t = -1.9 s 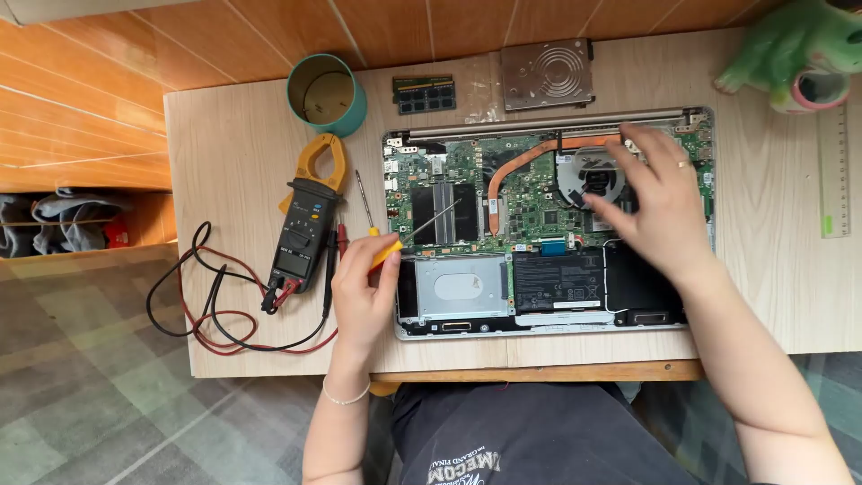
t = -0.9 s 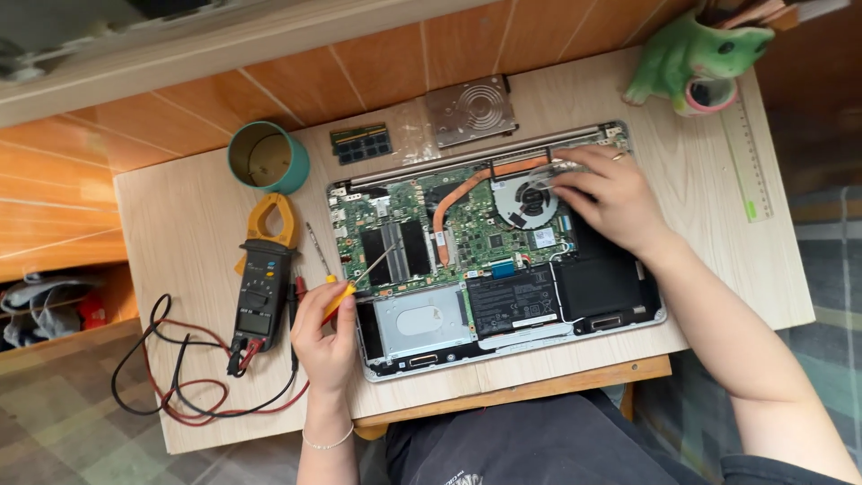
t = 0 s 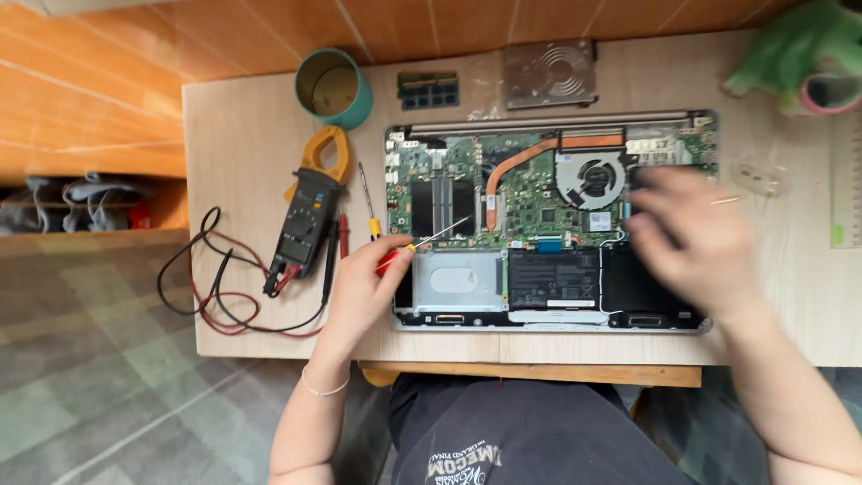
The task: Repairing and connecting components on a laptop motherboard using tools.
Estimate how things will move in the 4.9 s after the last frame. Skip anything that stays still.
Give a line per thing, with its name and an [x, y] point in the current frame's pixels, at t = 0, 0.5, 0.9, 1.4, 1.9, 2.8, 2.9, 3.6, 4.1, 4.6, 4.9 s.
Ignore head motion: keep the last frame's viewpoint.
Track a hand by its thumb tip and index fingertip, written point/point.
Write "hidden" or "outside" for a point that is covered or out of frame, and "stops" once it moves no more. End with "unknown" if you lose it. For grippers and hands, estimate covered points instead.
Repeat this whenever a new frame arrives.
yellow and red screwdriver: [412, 247] [308, 253] [318, 252] [325, 238] stops
yellow and blue screwdriver: [372, 218] [372, 218] [372, 218] [361, 206] [346, 232] [413, 242] [413, 243] [407, 251] [348, 205] [363, 212] [363, 212]
copper heat pipe with heatsink: [536, 148] [536, 148] [536, 148] [536, 148] [536, 148] [536, 148] [536, 148] [537, 141] [538, 151] [526, 158] [520, 158]
left hand: [407, 254]/[405, 240] [323, 267]/[314, 264] [358, 250]/[339, 233] [353, 247]/[350, 233] [340, 246]/[344, 234] [404, 253]/[407, 237] [408, 253]/[409, 238] [409, 258]/[406, 244] [360, 233]/[354, 200] [420, 226]/[416, 206] [485, 226]/[496, 219]
right hand: [636, 220]/[640, 198] [496, 295]/[484, 258] [495, 293]/[481, 256] [500, 290]/[486, 261] [499, 287]/[484, 258] [490, 244]/[469, 218] [491, 244]/[468, 218] [511, 225]/[490, 211] [516, 228]/[496, 217] [510, 260]/[489, 257] [506, 273]/[485, 270]

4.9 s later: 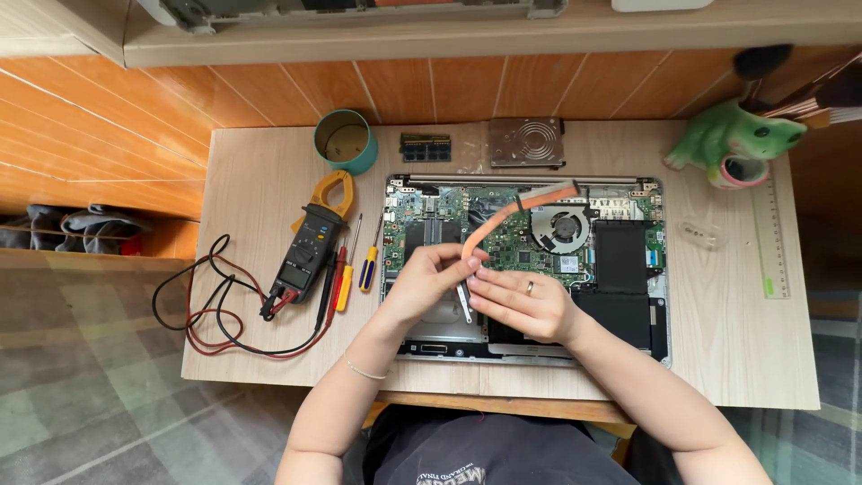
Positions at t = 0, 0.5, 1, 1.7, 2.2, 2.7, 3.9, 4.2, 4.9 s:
yellow and blue screwdriver: [373, 248] [373, 248] [373, 248] [373, 248] [373, 248] [373, 248] [377, 269] [388, 278] [363, 241]
copper heat pipe with heatsink: [506, 210] [460, 128] [513, 102] [516, 94] stops
left hand: [475, 262]/[485, 259] [425, 162]/[435, 156] [485, 114]/[489, 99] [485, 101]/[480, 91] [487, 100]/[474, 92] [361, 260]/[353, 249] [375, 292]/[385, 293] [385, 304]/[387, 299] [349, 274]/[333, 264]
right hand: [492, 301]/[474, 296] [462, 314]/[451, 256] [462, 317]/[449, 257] [462, 317]/[450, 256] [464, 317]/[451, 255] [460, 316]/[450, 259] [638, 282]/[659, 265] [616, 282]/[638, 264] [555, 357]/[580, 296]

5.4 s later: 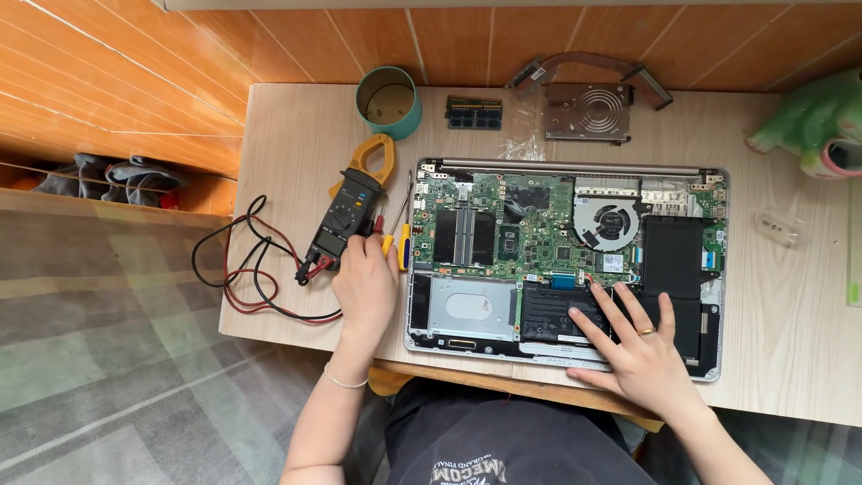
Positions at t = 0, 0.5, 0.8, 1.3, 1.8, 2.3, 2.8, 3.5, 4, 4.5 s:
yellow and red screwdriver: [389, 236] [419, 237] [521, 235] [551, 217] [527, 215] [531, 200] hidden hidden hidden hidden
left hand: [394, 248]/[380, 243] [411, 252]/[405, 242] [491, 249]/[493, 233] [521, 236]/[523, 216] [494, 234]/[497, 216] [492, 232]/[519, 207] [586, 269]/[572, 261] [575, 240]/[575, 227] [576, 213]/[574, 202] [580, 199]/[556, 197]
right hand: [566, 371]/[572, 310] [570, 372]/[577, 314] [568, 374]/[577, 315] [611, 318]/[613, 264] [576, 249]/[566, 209] [578, 251]/[563, 217] [585, 254]/[576, 208] [584, 257]/[573, 216] [580, 256]/[574, 232] [578, 254]/[570, 228]

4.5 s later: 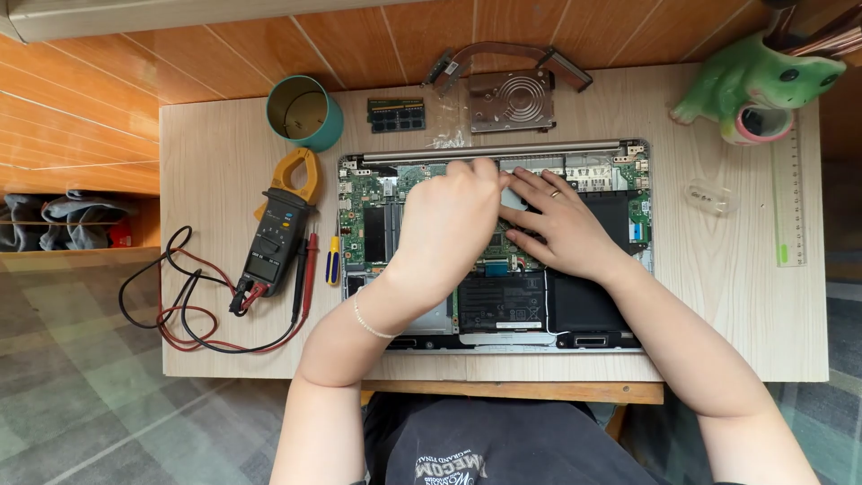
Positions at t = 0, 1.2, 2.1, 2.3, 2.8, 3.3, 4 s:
left hand: [494, 185]/[473, 186] [490, 229]/[484, 214] [476, 220]/[475, 200] [495, 214]/[479, 184] [489, 234]/[497, 210] [493, 201]/[467, 200] [502, 201]/[468, 205]
right hand: [509, 237]/[498, 212] [511, 240]/[499, 213] [507, 240]/[495, 211] [508, 239]/[492, 210] [508, 240]/[497, 214] [509, 234]/[493, 210] [671, 213]/[685, 169]

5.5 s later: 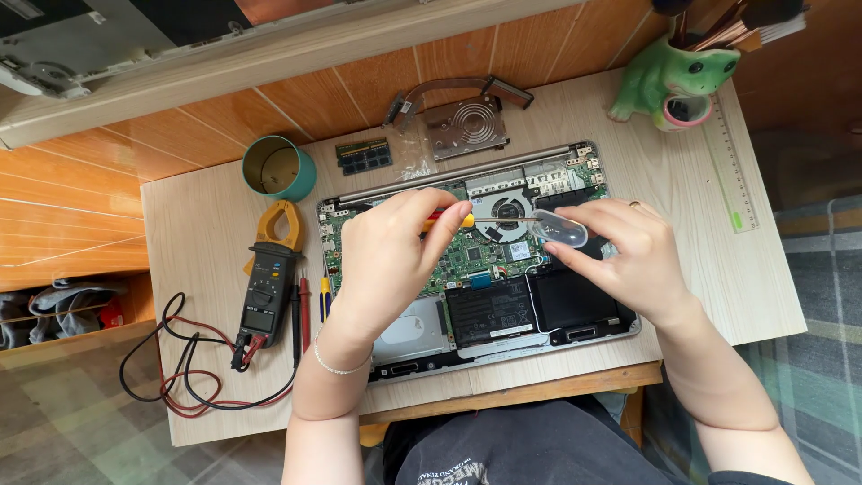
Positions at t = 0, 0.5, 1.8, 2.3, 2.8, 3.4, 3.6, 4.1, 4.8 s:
yellow and red screwdriver: [471, 220] [468, 224] [470, 195] [488, 168] hidden hidden hidden hidden hidden
small clear plastic screw container: [559, 229] [574, 236] [655, 174] stops
left hand: [467, 208]/[452, 211] [461, 211]/[448, 211] [470, 210]/[455, 200] [477, 189]/[491, 166] [501, 190]/[501, 177] [549, 155]/[547, 157] [564, 174]/[562, 166] [557, 174]/[560, 161] [583, 170]/[591, 154]
right hand: [551, 248]/[563, 216] [567, 255]/[579, 223] [573, 182]/[568, 167] [553, 187]/[540, 177] [555, 187]/[539, 177] [556, 192]/[553, 180] [551, 190]/[553, 179] [551, 196]/[551, 181] [543, 192]/[548, 163]

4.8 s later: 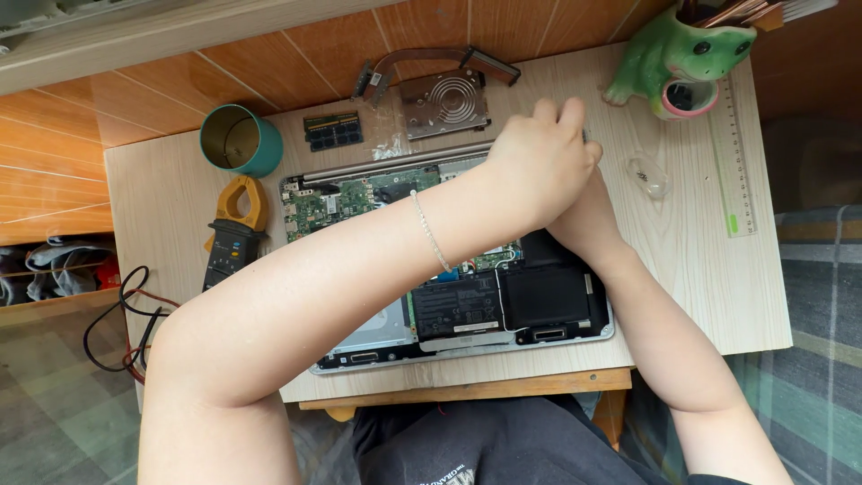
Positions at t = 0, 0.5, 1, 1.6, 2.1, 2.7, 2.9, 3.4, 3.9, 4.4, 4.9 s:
yellow and red screwdriver: hidden hidden hidden hidden hidden [463, 177] [451, 177] [531, 177] [577, 172] [464, 170] [352, 173]
left hand: [566, 170]/[577, 152] [560, 168]/[563, 151] [555, 160]/[552, 163] [536, 162]/[544, 140] [511, 185]/[517, 171] [464, 161]/[453, 154] [446, 165]/[439, 154] [524, 170]/[519, 156] [574, 176]/[565, 166] [454, 189]/[453, 167] [345, 188]/[342, 178]
right hand: [527, 188]/[535, 157] [526, 184]/[532, 157] [534, 195]/[535, 174] [531, 196]/[532, 179] [533, 196]/[532, 178] [522, 192]/[518, 178] [518, 192]/[519, 176] [623, 203]/[667, 133] [625, 189]/[642, 157] [620, 184]/[638, 152] [543, 174]/[545, 158]

